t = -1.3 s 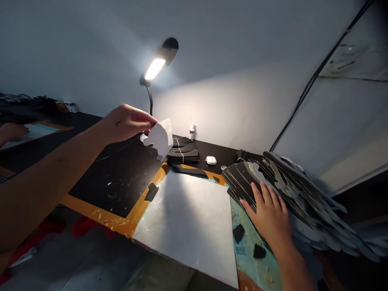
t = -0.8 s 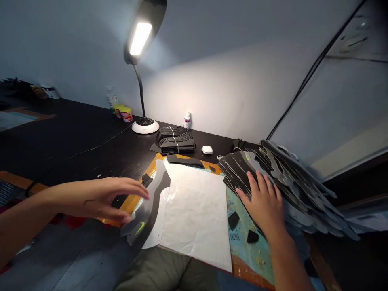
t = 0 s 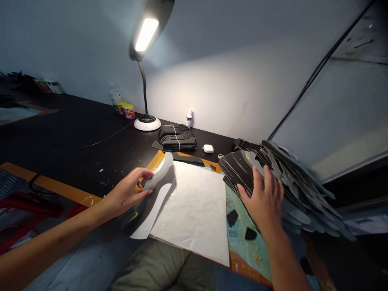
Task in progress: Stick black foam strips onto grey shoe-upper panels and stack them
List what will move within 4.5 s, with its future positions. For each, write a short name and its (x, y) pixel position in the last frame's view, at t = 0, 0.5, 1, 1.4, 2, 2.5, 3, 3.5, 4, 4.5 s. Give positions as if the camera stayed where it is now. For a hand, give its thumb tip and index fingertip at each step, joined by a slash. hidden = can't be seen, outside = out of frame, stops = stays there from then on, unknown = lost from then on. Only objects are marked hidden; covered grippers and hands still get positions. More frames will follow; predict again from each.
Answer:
grey shoe-upper panel with green logo: (153, 198) (151, 198) (148, 204) (152, 208) (189, 182) (188, 182) (184, 182) stops
black foam strip: (188, 160) (188, 160) (188, 160) (188, 160) (188, 160) (188, 160) (179, 157) (181, 155) (180, 165) (182, 190)
left hand: (153, 189)/(153, 177) (146, 214)/(144, 182) (134, 217)/(142, 196) (135, 223)/(142, 204) (178, 174)/(180, 166) (175, 176)/(176, 174) (168, 156)/(168, 158) (166, 151)/(165, 152) (173, 159)/(171, 158) (170, 176)/(168, 175)
right hand: (242, 183)/(254, 167) (172, 183)/(163, 176) (166, 185)/(166, 177) (173, 199)/(175, 185) (190, 178)/(195, 180) (192, 162)/(190, 159) (182, 159)/(181, 156) (184, 157)/(182, 151) (178, 168)/(178, 161) (183, 179)/(186, 179)

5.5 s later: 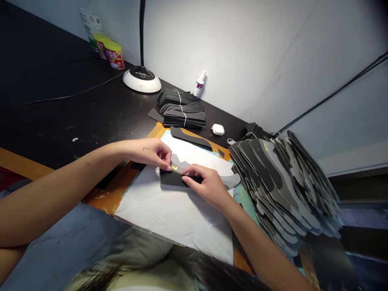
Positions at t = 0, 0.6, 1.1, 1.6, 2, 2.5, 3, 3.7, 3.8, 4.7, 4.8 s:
left hand: (171, 171)/(165, 169) (169, 174)/(163, 171) (168, 176)/(163, 172) (169, 170)/(162, 169) (162, 167)/(160, 167) (161, 167)/(161, 167) (160, 168)/(161, 168) (164, 173)/(162, 170) (164, 172)/(163, 172) (166, 186)/(164, 182) (166, 186)/(164, 182)

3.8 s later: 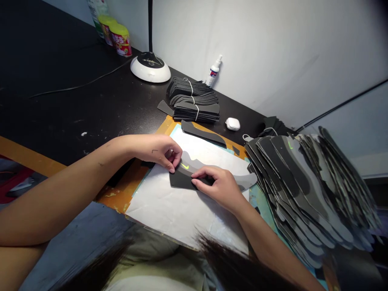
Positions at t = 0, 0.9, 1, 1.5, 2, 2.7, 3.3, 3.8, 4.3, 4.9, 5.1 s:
black foam strip: (190, 180) (190, 183) (190, 183) (190, 183) (189, 183) (190, 184) (191, 184) (196, 186) (197, 185) (199, 185) (205, 185)
left hand: (175, 171)/(174, 170) (177, 186)/(175, 181) (177, 186)/(175, 181) (181, 177)/(182, 175) (177, 173)/(183, 175) (177, 174)/(184, 176) (181, 186)/(183, 175) (184, 186)/(193, 186) (181, 187)/(189, 187) (193, 190)/(188, 180) (195, 192)/(189, 180)
right hand: (194, 180)/(192, 179) (194, 181)/(193, 179) (194, 181)/(193, 179) (195, 181)/(192, 179) (195, 180)/(192, 179) (196, 182)/(192, 180) (196, 183)/(193, 181) (203, 184)/(203, 184) (201, 182)/(204, 183) (204, 184)/(208, 181) (215, 185)/(219, 183)

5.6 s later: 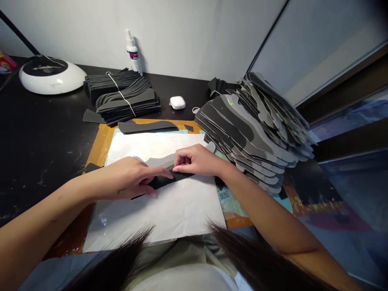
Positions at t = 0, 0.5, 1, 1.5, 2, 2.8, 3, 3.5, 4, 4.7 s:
grey shoe-upper panel with green logo: (166, 164) (166, 164) (166, 164) (166, 164) (166, 164) (166, 164) (166, 164) (166, 164) (171, 167) (176, 151)
black foam strip: (164, 179) (164, 180) (165, 181) (167, 180) (167, 180) (170, 177) (167, 177) (168, 178) (165, 176) (166, 160)
left hand: (156, 187)/(171, 178) (157, 186)/(172, 179) (161, 179)/(173, 179) (159, 179)/(176, 176) (159, 180)/(177, 174) (163, 167)/(166, 159) (162, 164)/(161, 156) (165, 168)/(165, 160) (169, 185)/(164, 164) (117, 121)/(121, 126)
right hand: (175, 171)/(178, 169) (176, 171)/(178, 171) (176, 172)/(180, 172) (183, 177)/(178, 171) (182, 175)/(176, 167) (178, 172)/(173, 159) (178, 175)/(172, 158) (184, 179)/(169, 160) (169, 182)/(169, 162) (177, 158)/(180, 141)

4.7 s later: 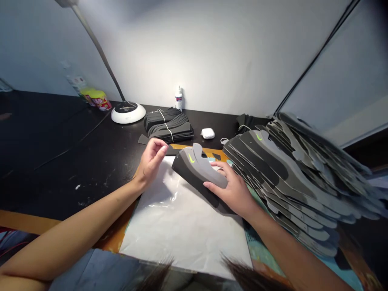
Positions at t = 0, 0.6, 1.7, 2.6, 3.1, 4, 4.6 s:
grey shoe-upper panel with green logo: (203, 175) (200, 173) (195, 176) (190, 165) (278, 132) (187, 156) (190, 159)
black foam strip: (195, 183) (195, 183) (190, 186) (182, 177) (264, 138) (179, 163) (182, 167)
left hand: (166, 147)/(166, 150) (193, 178)/(174, 190) (172, 163)/(164, 177) (161, 150)/(163, 155) (152, 141)/(158, 159) (180, 161)/(172, 183) (181, 164)/(173, 185)
right hand: (205, 182)/(209, 167) (203, 178)/(207, 176) (199, 185)/(202, 182) (199, 195)/(193, 172) (267, 151)/(279, 132) (208, 177)/(213, 153) (224, 167)/(215, 161)

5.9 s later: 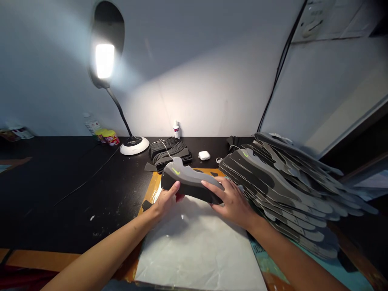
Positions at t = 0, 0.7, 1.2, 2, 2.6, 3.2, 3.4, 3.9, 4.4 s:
grey shoe-upper panel with green logo: (193, 179) (195, 177) (189, 180) (181, 183) (183, 181) (189, 171) (192, 174) (194, 186) (181, 176)
black foam strip: (187, 188) (190, 184) (183, 188) (174, 190) (176, 188) (173, 179) (177, 179) hidden hidden
left hand: (179, 178)/(179, 201) (171, 172)/(166, 189) (185, 186)/(178, 205) (197, 201)/(180, 220) (196, 205)/(194, 217) (177, 177)/(179, 191) (182, 177)/(182, 191) (192, 187)/(199, 193) (194, 190)/(192, 189)
right hand: (214, 199)/(203, 182) (217, 198)/(207, 179) (205, 203)/(202, 183) (212, 208)/(198, 184) (211, 207)/(197, 187) (235, 180)/(223, 170) (226, 182)/(216, 194) (215, 200)/(203, 192) (211, 204)/(204, 192)

